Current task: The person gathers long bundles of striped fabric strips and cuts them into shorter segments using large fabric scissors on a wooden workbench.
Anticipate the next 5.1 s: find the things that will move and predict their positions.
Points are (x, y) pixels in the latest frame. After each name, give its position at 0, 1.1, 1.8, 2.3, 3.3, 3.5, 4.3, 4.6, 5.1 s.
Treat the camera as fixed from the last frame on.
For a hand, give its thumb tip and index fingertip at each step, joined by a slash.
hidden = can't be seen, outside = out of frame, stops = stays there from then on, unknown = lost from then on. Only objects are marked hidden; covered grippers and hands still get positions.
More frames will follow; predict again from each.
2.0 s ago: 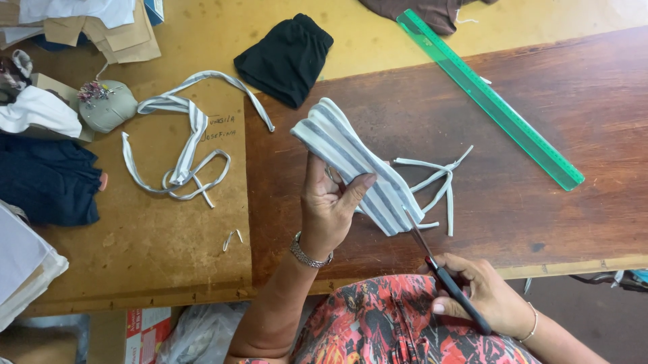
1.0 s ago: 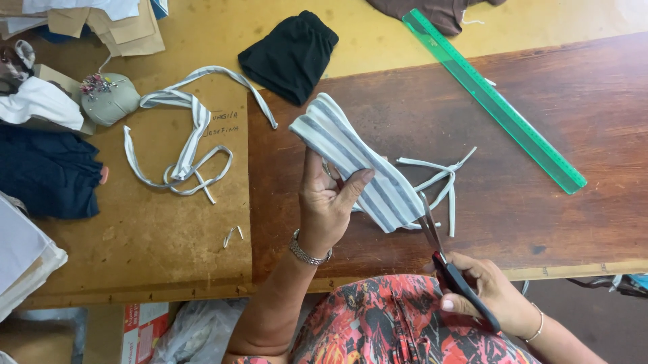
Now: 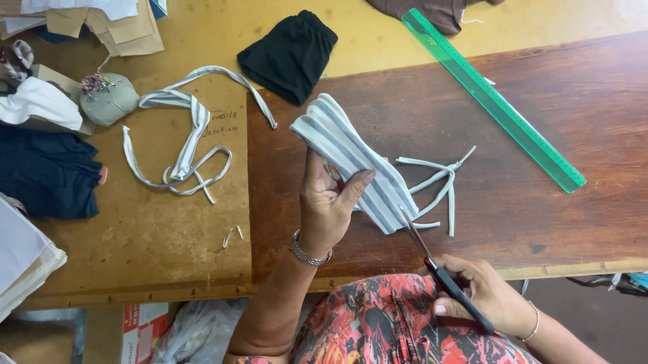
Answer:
large black-handled fabric scissors: (434, 267) (435, 263) (435, 262) (433, 261) (431, 259) (428, 256) (429, 259) (428, 253) (428, 253)
wide grey and white striped fabric piece: (354, 162) (355, 162) (353, 163) (366, 169) (370, 167) (370, 167) (365, 164) (370, 169) (369, 169)
left hand: (371, 174)/(338, 130) (373, 175)/(337, 124) (373, 175)/(337, 126) (387, 189)/(365, 148) (388, 191)/(377, 148) (388, 193)/(382, 155) (378, 188)/(369, 159) (390, 201)/(379, 161) (390, 199)/(382, 169)
right hand: (431, 306)/(425, 283) (426, 300)/(434, 284) (426, 300)/(441, 286) (425, 299)/(438, 284) (421, 294)/(432, 278) (417, 292)/(428, 271) (417, 294)/(433, 277) stops

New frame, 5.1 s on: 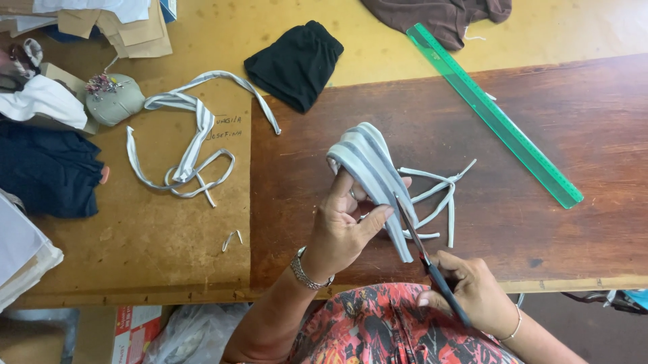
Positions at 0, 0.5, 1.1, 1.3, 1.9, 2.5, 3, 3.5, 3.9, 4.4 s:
large black-handled fabric scissors: (428, 263) (426, 259) (428, 263) (429, 261) (422, 252) stops
wide grey and white striped fabric piece: (375, 178) (387, 180) (377, 168) (386, 173) (392, 182) (380, 168) (391, 177) (382, 165) stops
left hand: (394, 209)/(387, 179) (405, 223)/(407, 189) (391, 191)/(389, 176) (398, 201)/(394, 181) (403, 212)/(396, 196) (384, 185)/(383, 166) (396, 202)/(391, 188) (390, 191)/(390, 177) (397, 193)/(394, 178) (393, 198)/(385, 179)
right hand: (416, 299)/(436, 285) (413, 296)/(436, 282) (418, 302)/(424, 279) (418, 299)/(423, 276) (407, 289)/(415, 267) (408, 291)/(417, 271) (413, 288)/(416, 267) stops

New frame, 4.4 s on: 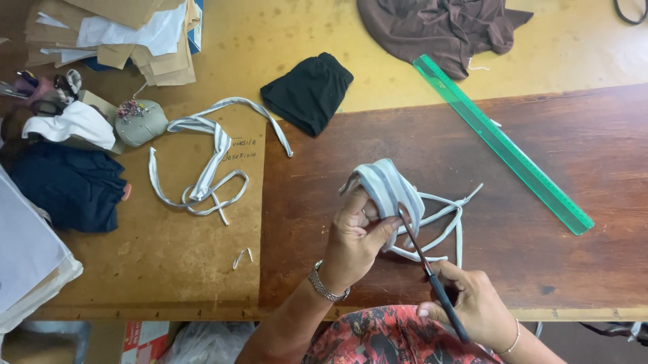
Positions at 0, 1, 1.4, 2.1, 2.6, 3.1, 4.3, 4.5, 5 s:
wide grey and white striped fabric piece: (390, 192) (393, 198) (390, 190) (396, 204) (393, 200) (400, 211) (393, 205) stops
left hand: (400, 220)/(392, 202) (377, 188)/(393, 186) (390, 200)/(385, 192) (396, 212)/(396, 204) (398, 215)/(397, 201) (402, 229)/(403, 208) (394, 203)/(395, 208) (394, 204)/(396, 203) (392, 206)/(392, 213)
right hand: (418, 310)/(428, 288) (411, 306)/(424, 287) (416, 305)/(430, 287) (419, 306)/(438, 289) (416, 309)/(435, 294) (413, 306)/(421, 282) (423, 314)/(445, 303) stops

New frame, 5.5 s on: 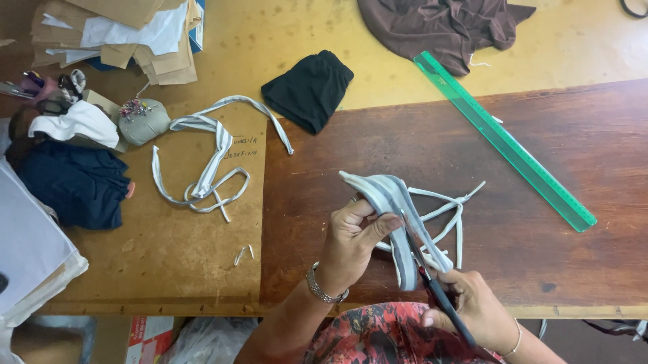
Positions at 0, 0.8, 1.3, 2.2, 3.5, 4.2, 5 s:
large black-handled fabric scissors: (427, 278) (429, 279) (423, 280) (423, 277) (426, 278) (421, 273) (419, 266)
wide grey and white striped fabric piece: (393, 210) (397, 214) (392, 211) (386, 210) (383, 207) (386, 215) (389, 231)
thin striped fabric strip: (436, 257) hidden hidden hidden hidden (387, 282) (383, 286)
left hand: (400, 221)/(393, 226) (413, 240)/(408, 230) (405, 238)/(403, 214) (396, 234)/(396, 205) (374, 204)/(378, 179) (380, 211)/(394, 211) (379, 207)/(397, 212)
right hand: (423, 318)/(446, 306) (419, 322)/(434, 301) (410, 321)/(423, 296) (408, 313)/(416, 289) (411, 312)/(424, 295) (409, 308)/(416, 286) (404, 301)/(412, 274)

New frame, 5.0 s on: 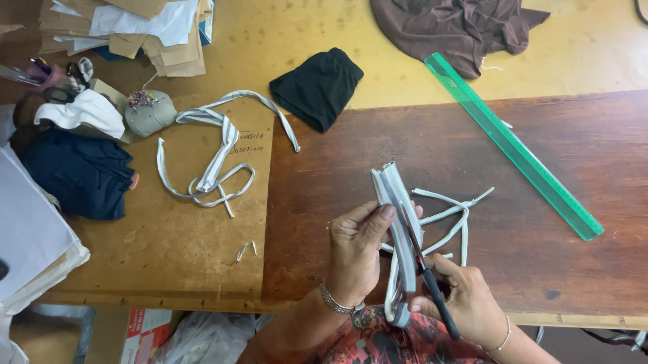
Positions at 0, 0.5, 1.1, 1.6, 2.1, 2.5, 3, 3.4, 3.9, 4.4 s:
large black-handled fabric scissors: (425, 269) (426, 272) (426, 265) (425, 258) (466, 228) (462, 196) (480, 158) (492, 143) (490, 140) (490, 137)
wide grey and white striped fabric piece: (401, 233) (398, 242) (398, 249) (400, 254) (398, 259) (400, 255) (405, 221) (409, 218) stops
thin striped fabric strip: (391, 288) (388, 292) (389, 291) (389, 289) (408, 255) stops
left hand: (392, 208)/(409, 214) (386, 200)/(397, 188) (387, 205)/(398, 193) (394, 207)/(406, 200) (392, 206)/(399, 198) (403, 203)/(403, 189) (416, 248)/(410, 220) (408, 239)/(407, 234) (409, 248)/(406, 235) (412, 254)/(391, 238)
right hand: (410, 304)/(418, 276) (408, 305)/(419, 280) (408, 300)/(421, 279) (407, 295)/(419, 271) (430, 268)/(439, 251) (405, 234)/(423, 203) (409, 203)/(433, 174) (416, 192)/(442, 162) (415, 187)/(443, 157) (416, 183)/(444, 156)

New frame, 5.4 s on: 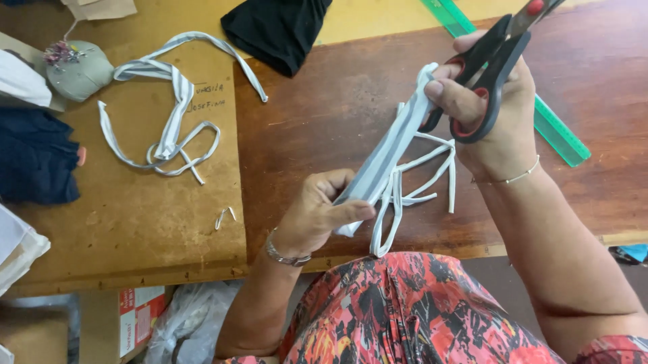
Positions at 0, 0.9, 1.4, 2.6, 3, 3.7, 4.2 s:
large black-handled fabric scissors: (511, 35) (407, 103) (412, 120) (417, 80) (415, 73) (431, 98) (507, 139)
wide grey and white striped fabric piece: (388, 157) (337, 156) (339, 157) (341, 153) (353, 162) (319, 150) (298, 154)
left hand: (369, 211)/(359, 206) (361, 166)/(355, 151) (363, 179)/(354, 160) (371, 173)/(364, 159) (370, 165)/(359, 183) (319, 145)/(324, 151) (319, 161)/(316, 153)
right hand: (430, 85)/(458, 49) (368, 165)/(373, 136) (367, 191)/(375, 148) (368, 162)/(379, 115) (367, 156)/(375, 111) (409, 171)/(418, 119) (505, 185)/(505, 172)

